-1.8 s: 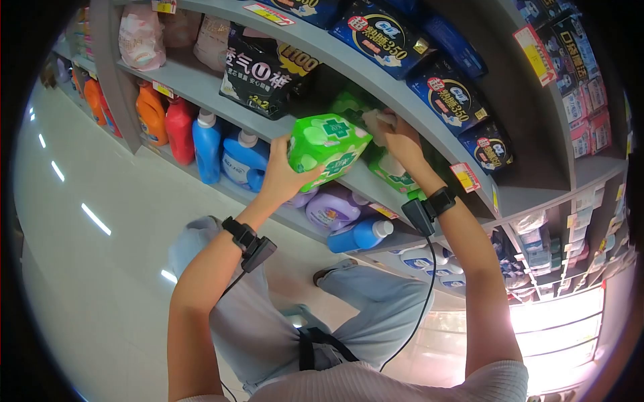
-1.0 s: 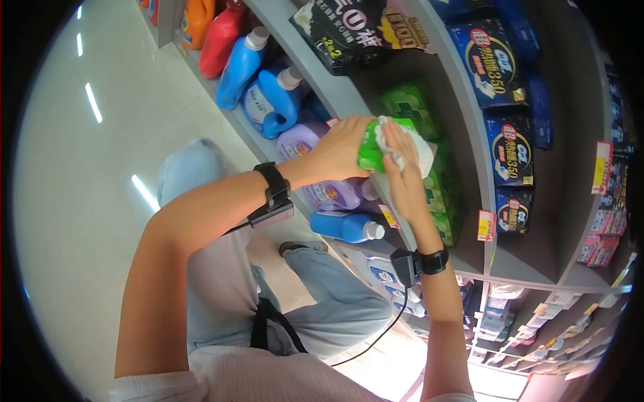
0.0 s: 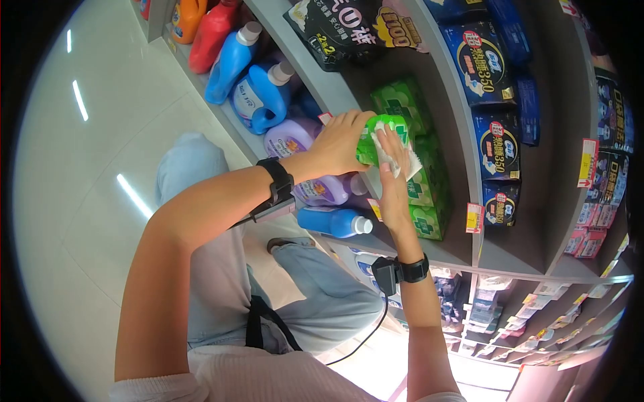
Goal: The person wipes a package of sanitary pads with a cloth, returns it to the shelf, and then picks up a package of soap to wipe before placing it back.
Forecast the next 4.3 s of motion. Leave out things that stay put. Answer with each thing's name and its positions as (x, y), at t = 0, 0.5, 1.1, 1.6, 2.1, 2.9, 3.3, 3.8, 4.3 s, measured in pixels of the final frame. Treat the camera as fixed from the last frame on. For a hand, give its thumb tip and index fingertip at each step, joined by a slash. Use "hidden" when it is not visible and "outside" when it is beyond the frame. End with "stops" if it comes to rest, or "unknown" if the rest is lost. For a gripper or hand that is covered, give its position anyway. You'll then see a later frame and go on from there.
green sanitary pad package: (380, 140) (384, 136) (388, 120) (378, 124) (381, 129) (383, 139) (387, 156) (375, 145) (381, 137)
white wiping cloth: (399, 154) (410, 136) (392, 143) (421, 129) (388, 168) (430, 149) (437, 173) (433, 154) (441, 145)
left hand: (367, 161)/(375, 116) (371, 157)/(380, 116) (389, 130)/(374, 105) (376, 110)/(355, 109) (368, 110)/(359, 114) (369, 116)/(375, 130) (376, 128)/(382, 141) (363, 111)/(372, 127) (362, 106)/(376, 127)
right hand: (388, 162)/(382, 132) (412, 128)/(404, 127) (365, 155)/(374, 113) (416, 134)/(428, 114) (348, 181)/(363, 140) (444, 140)/(431, 135) (450, 169)/(435, 153) (437, 156)/(437, 131) (418, 155)/(459, 132)

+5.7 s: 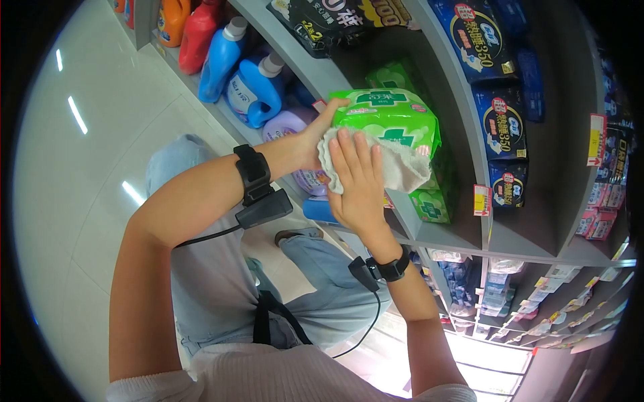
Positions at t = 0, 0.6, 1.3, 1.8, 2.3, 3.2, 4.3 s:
green sanitary pad package: (385, 126) (385, 127) (386, 123) (395, 126) (392, 122) (405, 153) (382, 154)
white wiping cloth: (379, 163) (424, 147) (370, 169) (431, 159) (430, 161) (382, 196) (414, 165)
left hand: (353, 103)/(377, 125) (352, 99)/(379, 123) (356, 98)/(375, 121) (365, 101)/(384, 122) (357, 95)/(381, 115) (375, 138)/(368, 119) (374, 124)/(385, 132)
right hand: (335, 184)/(336, 141) (398, 150)/(424, 116) (341, 189)/(345, 148) (439, 154)/(459, 134) (453, 160)/(450, 139) (437, 165)/(418, 145) (408, 153)/(395, 140)

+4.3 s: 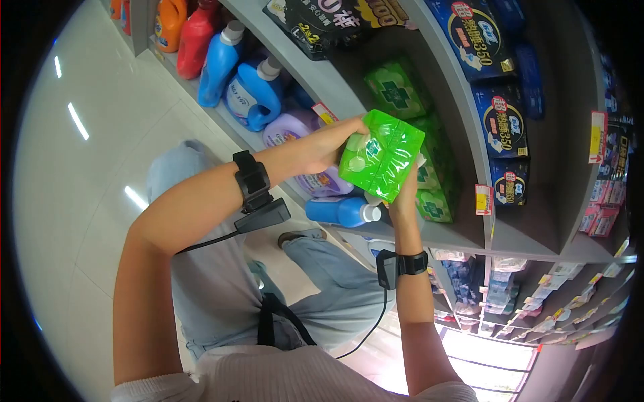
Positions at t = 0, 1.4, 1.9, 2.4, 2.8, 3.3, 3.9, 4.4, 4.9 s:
green sanitary pad package: (382, 156) (364, 158) (364, 163) (380, 162) (367, 163) (370, 118) (420, 129) (407, 128) (412, 132)
white wiping cloth: (415, 166) (409, 150) (407, 174) (415, 194) (422, 163) (372, 200) (392, 245) (404, 266) (405, 266)
left hand: (374, 126)/(386, 134) (372, 123)/(382, 142) (368, 124)/(376, 144) (365, 110)/(381, 129) (349, 109)/(372, 131) (334, 77)/(366, 95) (430, 103)/(405, 75) (394, 139)/(396, 93) (398, 131)/(409, 109)
right hand: (409, 154)/(396, 141) (407, 157)/(407, 123) (386, 184)/(390, 155) (372, 216)/(391, 172) (431, 166)/(432, 139) (400, 191)/(377, 178) (416, 236)/(399, 221) (422, 261)/(408, 249) (426, 258)/(411, 243)

